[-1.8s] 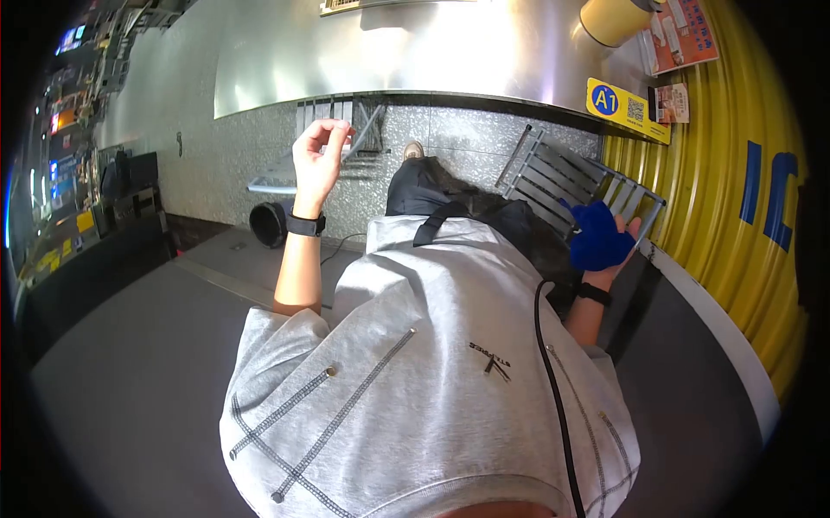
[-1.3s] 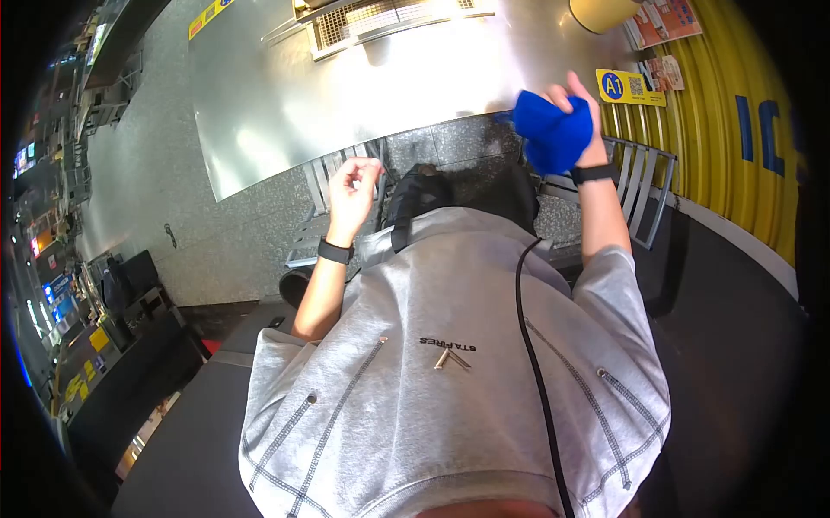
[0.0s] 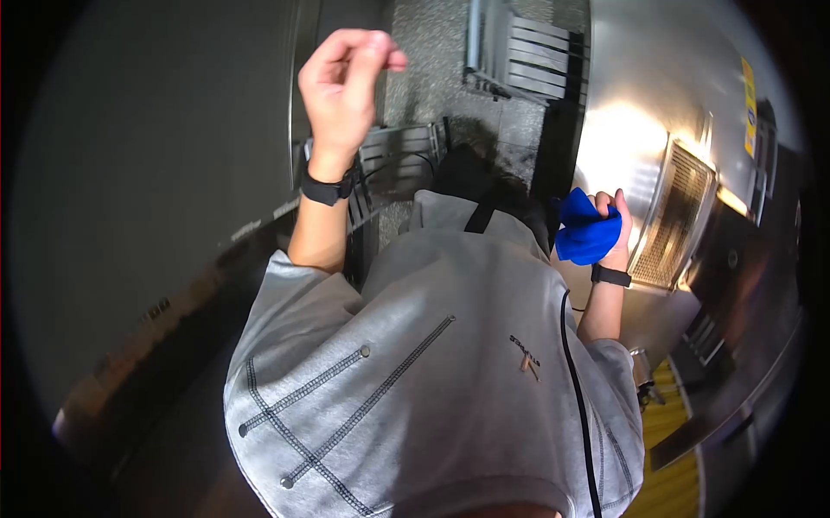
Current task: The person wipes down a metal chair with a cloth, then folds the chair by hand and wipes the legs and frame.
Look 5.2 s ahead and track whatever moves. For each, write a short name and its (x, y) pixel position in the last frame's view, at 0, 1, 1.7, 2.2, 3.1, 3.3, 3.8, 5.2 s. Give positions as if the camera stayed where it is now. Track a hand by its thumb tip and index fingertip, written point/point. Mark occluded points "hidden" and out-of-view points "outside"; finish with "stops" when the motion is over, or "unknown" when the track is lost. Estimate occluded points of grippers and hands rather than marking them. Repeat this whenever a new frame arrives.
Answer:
blue cloth: (586, 229) (535, 229) (477, 226) (450, 245) (441, 176) (443, 152) (492, 137) (438, 224)
slatted metal folding chair: (396, 162) (396, 162) (396, 162) (396, 162) (396, 162) (396, 162) (385, 146) (423, 128)
slatted metal folding chair: hidden (411, 317) (442, 240) (428, 237) (421, 215) hidden hidden hidden
left hand: (372, 38)/(387, 44) (397, 310)/(394, 310) (399, 322)/(396, 308) (403, 323)/(402, 316) (405, 288)/(406, 286) (363, 265)/(363, 263) (340, 205)/(345, 204) (450, 226)/(437, 213)
right hand: (618, 187)/(607, 219) (532, 182)/(530, 196) (465, 210)/(467, 214) (438, 237)/(442, 232) (428, 159)/(427, 159) (439, 129)/(438, 130) (503, 117)/(499, 115) (434, 227)/(438, 209)

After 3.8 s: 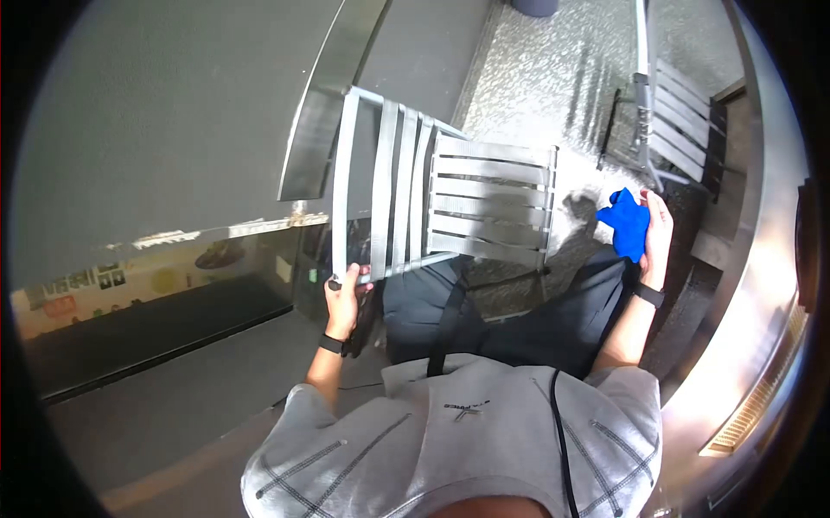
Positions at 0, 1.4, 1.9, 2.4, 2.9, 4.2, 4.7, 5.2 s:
blue cloth: (625, 223) (530, 373) (478, 383) (405, 311) (498, 292) (561, 343) (508, 276) (432, 263)
slatted metal folding chair: (447, 197) (510, 188) (496, 197) (510, 210) (503, 200) (514, 198) (543, 194) (534, 194)
left hand: (354, 266)/(362, 267) (536, 365)/(522, 338) (483, 356)/(454, 329) (399, 312)/(380, 298) (483, 301)/(484, 276) (573, 359)/(579, 349) (503, 284)/(498, 263) (439, 273)/(410, 254)
right hand: (650, 194)/(641, 191) (520, 377)/(549, 351) (473, 386)/(496, 373) (451, 373)/(506, 345) (500, 332)/(512, 313) (625, 326)/(601, 315) (651, 265)/(623, 251) (645, 270)/(617, 261)

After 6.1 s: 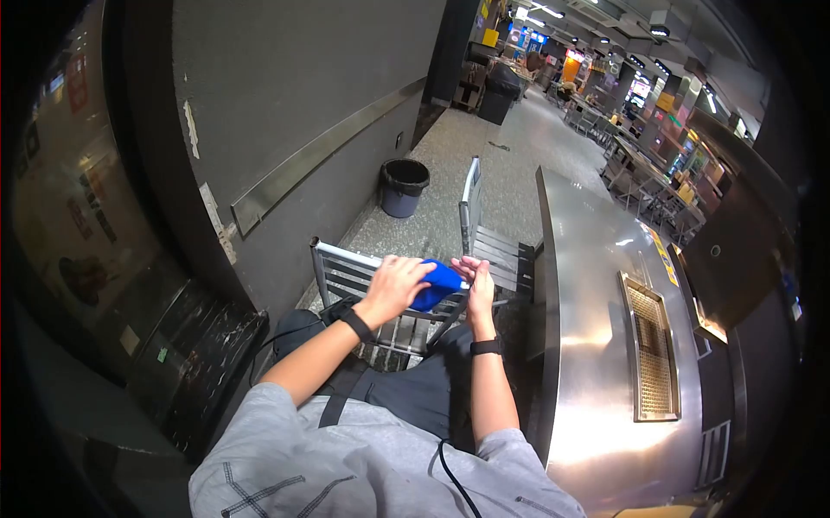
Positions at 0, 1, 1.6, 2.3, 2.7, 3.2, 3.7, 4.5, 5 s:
blue cloth: (437, 284) (401, 259) (462, 278) (357, 252) (397, 252) (459, 266) (355, 245) (408, 265) (446, 279)
slatted metal folding chair: (386, 304) (398, 302) (386, 296) (400, 296) (402, 294) (383, 289) (396, 296) (391, 295) (379, 302)
left hand: (425, 285)/(434, 265) (406, 270)/(397, 247) (459, 286)/(466, 264) (356, 246)/(355, 226) (399, 258)/(393, 235) (451, 282)/(459, 254) (347, 253)/(351, 227) (407, 268)/(413, 245) (443, 278)/(440, 260)
right hand: (487, 262)/(462, 260) (492, 257)/(460, 254) (476, 253)/(458, 254) (475, 244)/(459, 248) (476, 238)/(457, 242) (480, 244)/(459, 249) (479, 233)/(458, 239) (483, 252)/(460, 259) (482, 255)/(460, 257)

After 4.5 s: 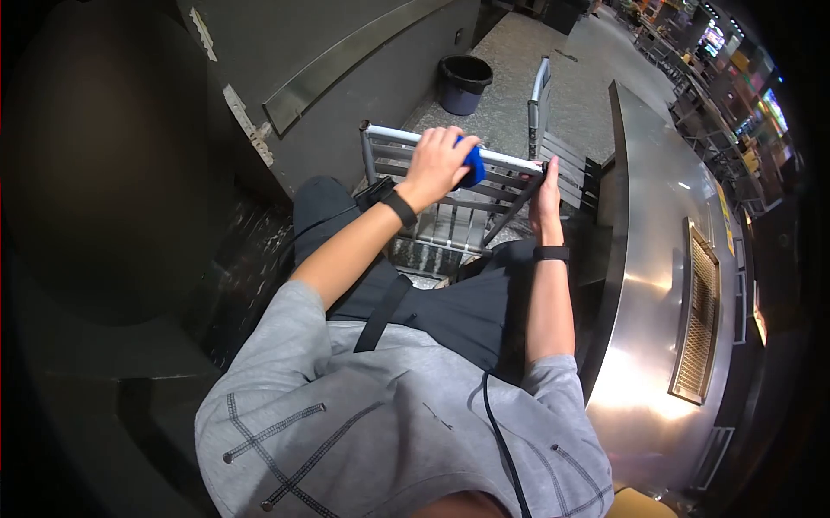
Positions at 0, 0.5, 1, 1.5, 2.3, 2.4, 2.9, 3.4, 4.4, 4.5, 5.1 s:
blue cloth: (469, 163) (512, 184) (377, 133) (379, 130) (387, 121) (386, 123) (484, 121) (522, 159) (522, 151) (520, 155) (528, 152)
slatted metal folding chair: (447, 197) (433, 205) (452, 189) (449, 180) (443, 153) (444, 154) (465, 149) stops
left hand: (467, 167)/(477, 140) (508, 182)/(507, 161) (358, 140)/(364, 117) (372, 117)/(362, 102) (382, 120)/(370, 117) (379, 121)/(365, 120) (491, 120)/(480, 112) (526, 133)/(532, 125) (501, 121)/(478, 116) stops
right hand: (556, 159)/(528, 164) (554, 163)/(528, 161) (555, 154)/(524, 158) (549, 141)/(523, 149) (532, 157)/(517, 156) (532, 157)/(516, 161) (542, 157)/(529, 148) (536, 158)/(526, 152) (520, 145)/(534, 152) (518, 149)/(533, 156) (524, 137)/(535, 143)

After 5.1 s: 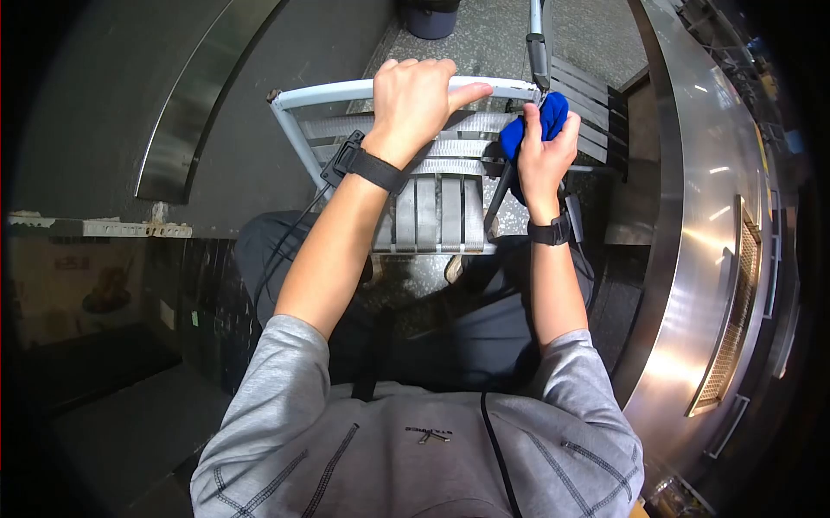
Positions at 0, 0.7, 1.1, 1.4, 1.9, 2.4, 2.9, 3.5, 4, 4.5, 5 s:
blue cloth: (537, 129) (521, 149) (526, 130) (502, 175) (527, 131) (500, 215) (556, 122) (499, 200) (491, 212) (451, 145) (336, 82)
left hand: (487, 93)/(440, 87) (487, 90)/(440, 83) (488, 91)/(442, 83) (478, 79)/(435, 73) (482, 85)/(438, 75) (478, 81)/(430, 76) (489, 99)/(439, 91) (460, 74)/(441, 58) (414, 120)/(404, 90) (455, 188)/(428, 108) (328, 73)/(319, 61)
right hand: (528, 106)/(548, 111) (511, 133)/(539, 135) (513, 115)/(541, 119) (497, 157)/(516, 158) (521, 104)/(545, 115) (491, 216)/(509, 203) (543, 117)/(565, 107) (493, 187)/(510, 182) (485, 207)/(497, 193) (456, 116)/(446, 119) (469, 90)/(457, 95)

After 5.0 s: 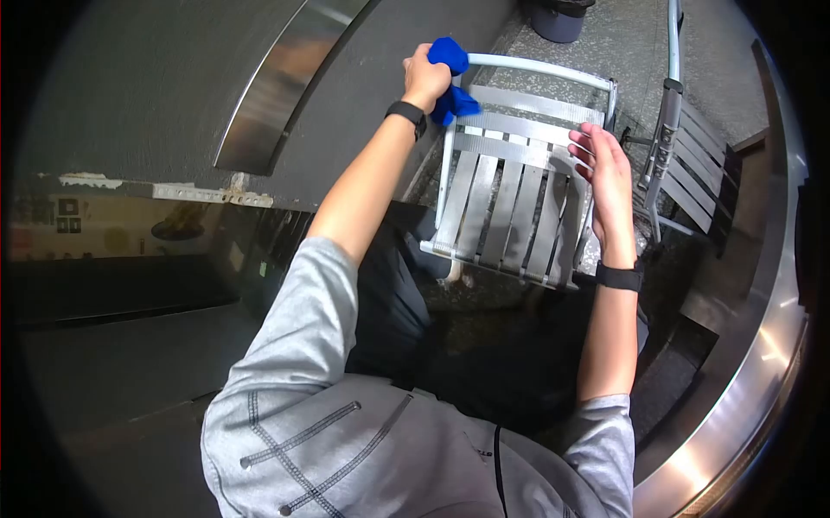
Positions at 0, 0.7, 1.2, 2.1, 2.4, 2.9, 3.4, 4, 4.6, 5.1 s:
blue cloth: (450, 75) (453, 101) (447, 166) (448, 148) (436, 205) (444, 174) (538, 214) (582, 188) (610, 179) (599, 184)
slatted metal folding chair: (516, 162) (516, 162) (516, 162) (516, 162) (516, 162) (516, 162) (516, 162) (517, 164) (516, 160) (521, 180)
left hand: (441, 65)/(433, 49) (463, 107)/(441, 101) (457, 162)/(436, 160) (458, 148)/(436, 147) (448, 202)/(428, 200) (456, 165)/(434, 161) (514, 198)/(524, 183) (481, 260)/(501, 242) (476, 264)/(489, 253) (474, 285)/(486, 277)
right hand: (593, 127)/(579, 128) (569, 126)/(559, 134) (566, 164)/(565, 168) (556, 160)/(560, 163) (565, 192)/(571, 190) (574, 192)/(580, 189) (529, 200)/(535, 170) (587, 167)/(592, 156) (620, 161)/(626, 153) (620, 148)/(645, 154)

